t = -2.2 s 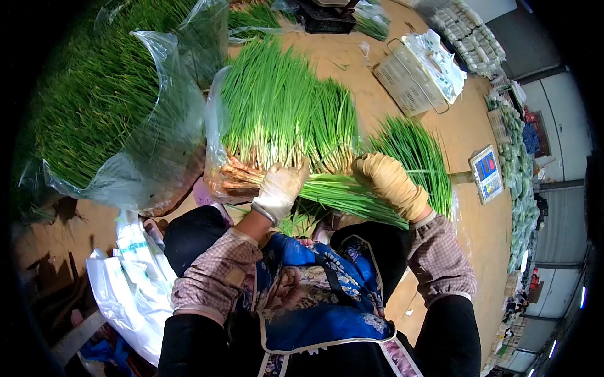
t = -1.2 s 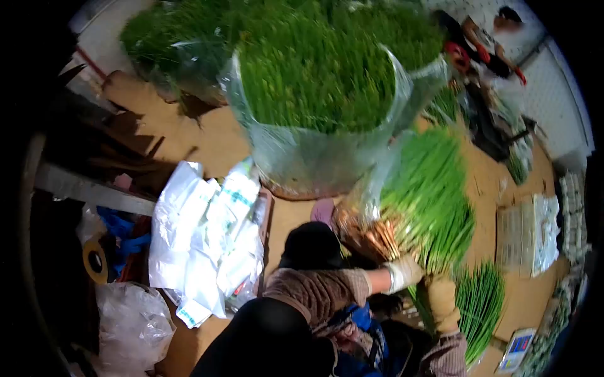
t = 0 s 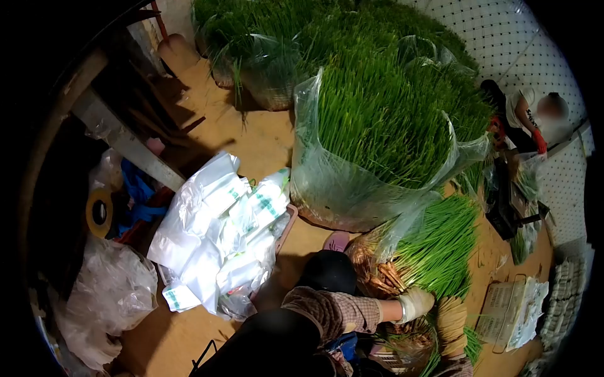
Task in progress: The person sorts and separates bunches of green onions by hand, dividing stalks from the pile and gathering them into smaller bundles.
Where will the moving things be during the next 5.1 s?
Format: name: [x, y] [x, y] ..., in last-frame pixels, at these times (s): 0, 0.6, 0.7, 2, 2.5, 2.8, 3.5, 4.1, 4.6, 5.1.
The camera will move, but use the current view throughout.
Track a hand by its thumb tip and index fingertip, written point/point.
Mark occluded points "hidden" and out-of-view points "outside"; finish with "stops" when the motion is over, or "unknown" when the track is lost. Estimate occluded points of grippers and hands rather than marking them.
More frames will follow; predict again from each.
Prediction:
small bunch of green onions: [421, 311] [439, 292] [444, 276] [418, 269] outside outside outside outside hidden hidden
left hand: [418, 303]/[418, 302] [420, 298]/[426, 287] [428, 294]/[429, 284] [442, 260]/[446, 268] [446, 280]/[448, 279] [432, 312]/[432, 302] [369, 317]/[371, 309] [365, 328]/[366, 321] [395, 314]/[398, 303] [394, 337]/[401, 324]
right hand: [444, 301]/[450, 304] [553, 307]/[554, 296] [548, 324]/[549, 315] [417, 324]/[443, 304] outside outside [365, 353]/[367, 347] [363, 344]/[363, 344] [376, 342]/[380, 338] [425, 335]/[443, 336]

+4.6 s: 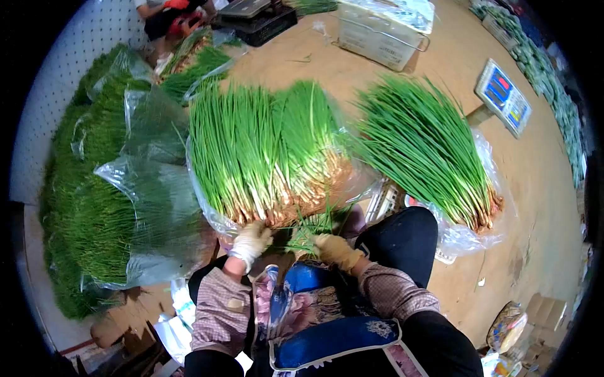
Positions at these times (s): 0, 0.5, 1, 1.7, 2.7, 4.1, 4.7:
thick bunch of green onions with brown roots: hidden hidden hidden hidden [241, 158] [263, 200] [256, 199]
left hand: [270, 230]/[264, 220] [291, 243]/[285, 225] [298, 245]/[293, 227] [299, 245]/[294, 226] [251, 199]/[264, 192] [264, 231]/[283, 231] [260, 232]/[277, 228]
right hand: [312, 247]/[311, 239] [331, 176]/[343, 147] [350, 182]/[359, 181] [356, 172]/[364, 159] [278, 212]/[279, 201] [285, 240]/[284, 230] [281, 241]/[282, 233]

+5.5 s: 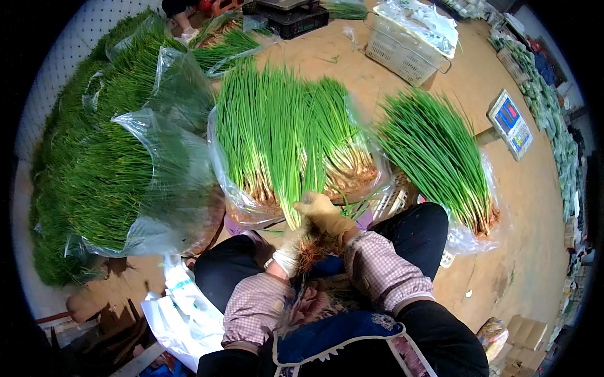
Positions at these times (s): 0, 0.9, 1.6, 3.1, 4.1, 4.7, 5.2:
thick bunch of green onions with brown roots: [286, 174] [288, 180] [291, 177] [296, 175] [297, 171] [296, 170] [301, 166]
left hand: [303, 215]/[310, 212] [305, 233]/[304, 222] [311, 227]/[304, 218] [311, 229]/[316, 226] stops
right hand: [293, 203]/[302, 206] [301, 209]/[312, 206] [308, 211]/[314, 210] [334, 227]/[331, 219] [338, 211]/[350, 194] [333, 224]/[335, 219] [323, 229]/[322, 225]

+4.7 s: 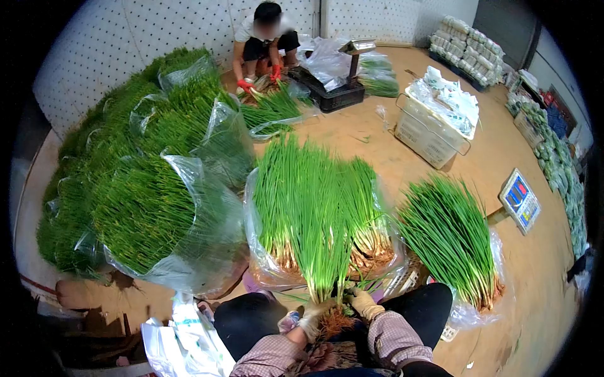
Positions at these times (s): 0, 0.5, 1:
thick bunch of green onions with brown roots: [321, 245] [327, 244] [335, 244]
right hand: [347, 297]/[349, 292] [336, 300]/[335, 296] [345, 288]/[336, 293]

